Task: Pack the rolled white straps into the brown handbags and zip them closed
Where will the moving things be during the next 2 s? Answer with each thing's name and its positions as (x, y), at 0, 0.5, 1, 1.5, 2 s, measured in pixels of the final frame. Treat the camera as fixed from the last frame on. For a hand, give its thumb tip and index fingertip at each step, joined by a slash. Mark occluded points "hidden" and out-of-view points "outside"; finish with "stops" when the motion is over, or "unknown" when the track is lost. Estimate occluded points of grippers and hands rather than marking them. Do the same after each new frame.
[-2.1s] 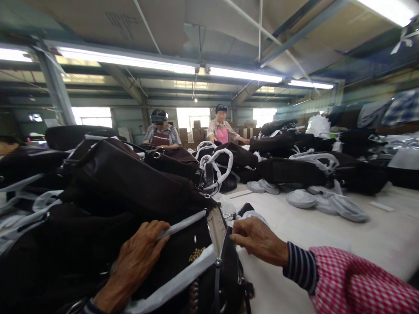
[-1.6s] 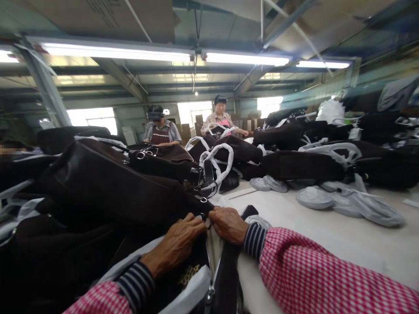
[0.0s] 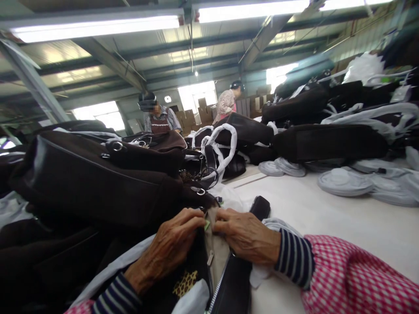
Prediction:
brown handbag with leopard charm: (187, 277) (184, 290) (188, 281) (182, 279) (161, 279)
rolled white strap: (275, 235) (275, 235) (271, 243) (267, 251) (247, 252)
left hand: (196, 227)/(206, 230) (210, 255)/(214, 234) (209, 256)/(205, 232) (193, 233)/(192, 233) (125, 256)/(136, 244)
right hand: (224, 233)/(215, 235) (220, 268)/(218, 254) (216, 208)/(216, 208) (252, 233)/(251, 214) (252, 275)/(239, 212)

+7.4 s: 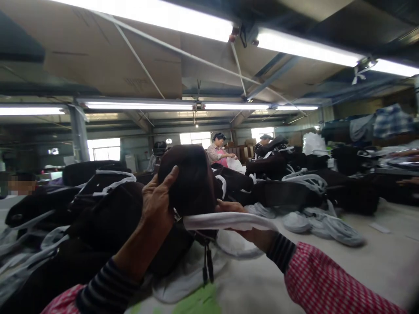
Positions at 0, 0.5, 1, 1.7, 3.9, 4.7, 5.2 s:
brown handbag with leopard charm: (188, 185) (205, 167) (239, 275) (237, 278) (244, 283) (239, 294) (255, 302)
left hand: (184, 167)/(180, 164) (190, 182)/(194, 176) outside outside/(200, 270) (210, 232)/(204, 228) (197, 247)/(200, 240) (175, 291)/(176, 296)
right hand: (231, 215)/(221, 206) (245, 183)/(237, 184) (248, 236)/(247, 234) (253, 249)/(252, 251) (254, 261)/(276, 269) (257, 256)/(258, 252) (255, 270)/(257, 263)

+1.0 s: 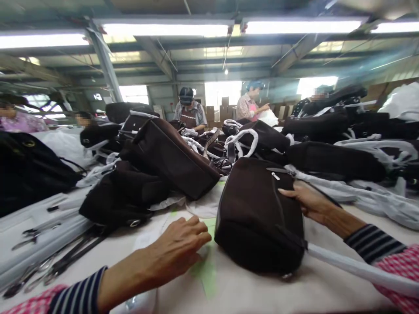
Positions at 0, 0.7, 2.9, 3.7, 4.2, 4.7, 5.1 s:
brown handbag with leopard charm: (259, 216) (259, 218) (264, 222) (258, 229) (270, 237) (272, 239) (271, 242)
left hand: (200, 255)/(209, 246) (212, 229)/(225, 204) (236, 178)/(229, 174) (222, 188)/(225, 182) (204, 212)/(204, 216) unknown
right hand: (277, 190)/(275, 188) (280, 201)/(278, 202) (277, 210)/(301, 222) (283, 208)/(284, 205) (277, 217)/(279, 212) stops

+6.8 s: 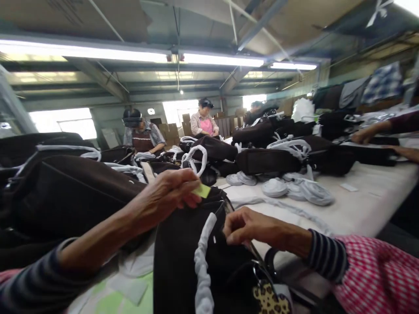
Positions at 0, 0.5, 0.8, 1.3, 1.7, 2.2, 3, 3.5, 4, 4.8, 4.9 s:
brown handbag with leopard charm: (200, 257) (204, 242) (202, 246) (198, 251) stops
small green tag: (202, 190) (230, 221) (226, 222) (227, 215) hidden hidden (225, 239) (227, 237) (234, 224) hidden hidden
left hand: (203, 184)/(200, 195) (225, 215)/(220, 223) (225, 214)/(220, 223) (200, 228)/(212, 223) (207, 219)/(217, 214) (199, 219)/(212, 218) (214, 223)/(220, 223) (224, 237)/(224, 235) (219, 234)/(225, 233) (221, 228)/(217, 231) (221, 227)/(217, 230)
right hand: (231, 245)/(230, 240) (241, 234)/(239, 229) (228, 226)/(230, 224) (230, 224)/(231, 223) (224, 217)/(221, 213) (219, 215)/(217, 217) (238, 245)/(242, 242) (239, 244)/(239, 244) (235, 231)/(236, 238) (224, 230)/(227, 229) (226, 230)/(228, 231)

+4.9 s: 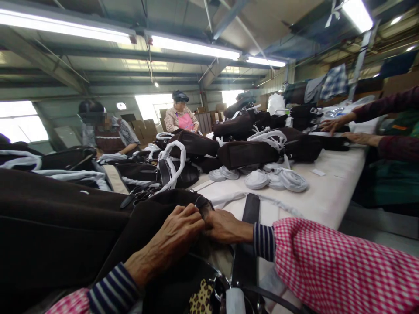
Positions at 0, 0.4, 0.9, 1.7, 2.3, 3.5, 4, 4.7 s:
brown handbag with leopard charm: (177, 266) (175, 272) (173, 264) (181, 227) (187, 248) (168, 255) (167, 249) (172, 252)
left hand: (203, 233)/(199, 237) (204, 238)/(202, 240) (198, 224)/(202, 222) (197, 206)/(202, 209) (202, 206)/(203, 207) (185, 225)/(198, 226) (191, 223)/(194, 230) (191, 217)/(194, 224)
right hand: (209, 235)/(212, 235) (223, 256)/(220, 247) (221, 249)/(217, 243) (206, 206)/(203, 205) (207, 204)/(205, 207) (199, 226)/(209, 239) (209, 212)/(208, 211) (230, 196)/(232, 197)

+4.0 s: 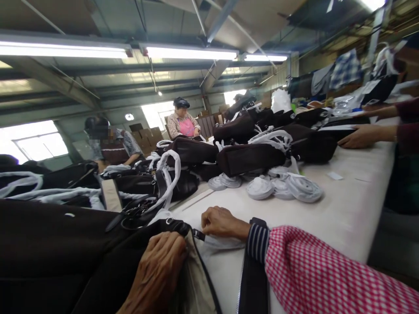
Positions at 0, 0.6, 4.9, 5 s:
brown handbag with leopard charm: (151, 283) (156, 288) (163, 254) (160, 259)
rolled white strap: (260, 188) (260, 188) (245, 205) (246, 203)
left hand: (179, 249)/(183, 258) (181, 240)/(185, 248) (183, 254)/(205, 246) (182, 253)/(206, 247)
right hand: (204, 230)/(204, 228) (228, 209)/(230, 211) (258, 191)/(254, 193) (254, 185)/(251, 186)

